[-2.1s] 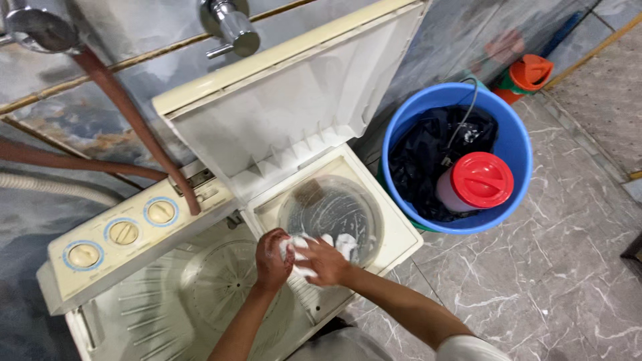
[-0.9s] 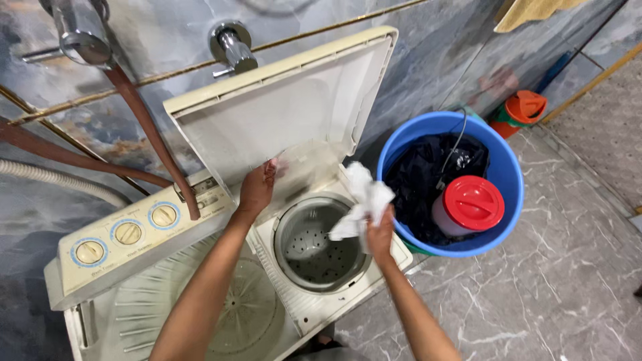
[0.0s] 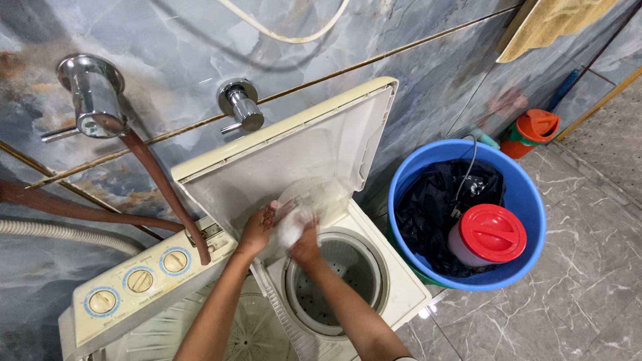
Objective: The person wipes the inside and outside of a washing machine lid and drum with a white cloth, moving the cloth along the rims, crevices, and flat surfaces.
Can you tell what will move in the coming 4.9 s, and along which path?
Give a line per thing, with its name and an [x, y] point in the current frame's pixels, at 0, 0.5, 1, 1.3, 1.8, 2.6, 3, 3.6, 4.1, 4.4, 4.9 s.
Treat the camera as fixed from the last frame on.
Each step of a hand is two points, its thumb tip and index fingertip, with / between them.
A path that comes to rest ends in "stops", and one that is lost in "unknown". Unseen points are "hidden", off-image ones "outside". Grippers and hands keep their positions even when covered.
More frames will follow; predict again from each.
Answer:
white cloth: [296, 223] [298, 219] [314, 190] [310, 192] [312, 183] [314, 197] [302, 210] [343, 202] [336, 207] [333, 219] [347, 204]
clear plastic inner spinner lid: [312, 204] [312, 202] [307, 213] [304, 213] [306, 201] [309, 211] [303, 219] [326, 210] [323, 215] [323, 215] [327, 206]
left hand: [274, 204]/[277, 215] [277, 212]/[280, 206] [279, 220]/[282, 207] [282, 218]/[282, 208] [282, 222]/[283, 212] [281, 230]/[281, 227] [280, 228]/[283, 223] [307, 223]/[311, 203] [310, 226]/[314, 204] [308, 227]/[313, 204] [305, 223]/[311, 202]
right hand: [298, 234]/[301, 215] [282, 226]/[295, 217] [331, 204]/[335, 192] [321, 201]/[317, 189] [309, 218]/[300, 212] [312, 214]/[301, 203] [306, 221]/[302, 209] [332, 210]/[343, 198] [323, 212]/[334, 200] [322, 225]/[331, 210] [343, 211]/[348, 197]

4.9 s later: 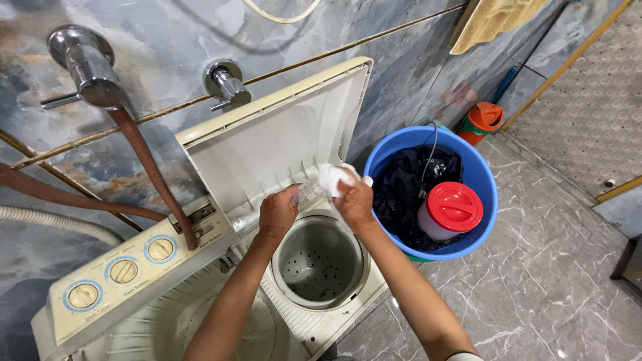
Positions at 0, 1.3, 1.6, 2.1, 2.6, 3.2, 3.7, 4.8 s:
white cloth: [334, 180] [335, 215] [332, 207] [334, 201] [325, 215] [332, 207] [329, 202] [277, 291]
clear plastic inner spinner lid: [314, 188] [311, 192] [311, 190] [314, 190] [310, 194] [312, 192] [308, 187] [299, 175]
left hand: [294, 204]/[298, 184] [297, 204]/[301, 187] [293, 200]/[300, 189] [296, 203]/[296, 188] [294, 202]/[295, 192] [287, 196]/[288, 183] [282, 194]/[280, 182] [277, 199]/[273, 186]
right hand: [331, 187]/[334, 174] [318, 189]/[330, 178] [321, 185]/[332, 174] [323, 180]/[335, 181] [314, 194]/[320, 192] [338, 172]/[352, 171] [328, 175]/[337, 174] [289, 305]/[281, 282]

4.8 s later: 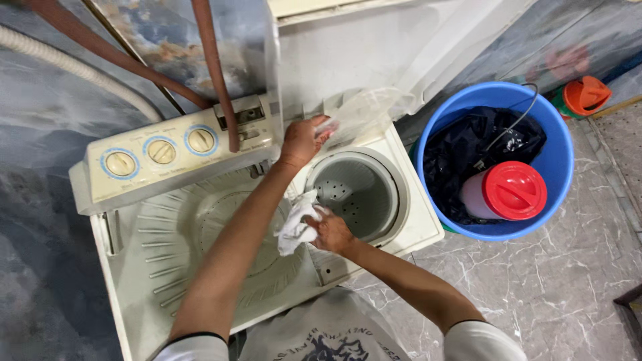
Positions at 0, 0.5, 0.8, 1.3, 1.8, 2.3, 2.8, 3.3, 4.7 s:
white cloth: [298, 223] [301, 198] [302, 189] [294, 191] [322, 183] [306, 207] [312, 183] [329, 192] [370, 170]
clear plastic inner spinner lid: [363, 113] [364, 114] [363, 117] [363, 115] [361, 118] [362, 115] [363, 115] [360, 119] [355, 124]
left hand: [330, 132]/[329, 116] [333, 134]/[331, 119] [332, 136]/[329, 121] [330, 133]/[327, 120] [329, 136]/[324, 121] [331, 134]/[325, 119] [331, 133]/[323, 118] [326, 136]/[322, 122] [324, 139]/[318, 127]
right hand: [306, 239]/[304, 216] [304, 216]/[302, 191] [304, 191]/[300, 184] [302, 178]/[305, 165] [304, 173]/[307, 165] [312, 210]/[309, 195] [289, 194]/[293, 173] [333, 172]/[337, 172] [373, 162]/[370, 151]

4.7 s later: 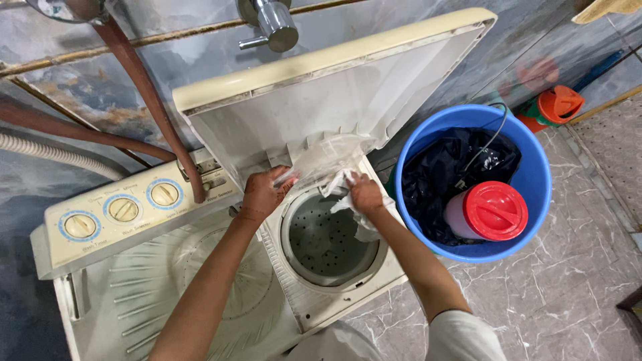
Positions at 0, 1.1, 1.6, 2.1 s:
white cloth: [351, 199] [352, 216] [345, 196] [356, 210]
right hand: [353, 190]/[349, 179] [360, 218]/[367, 192] [356, 196]/[360, 176] [366, 211]/[368, 192]

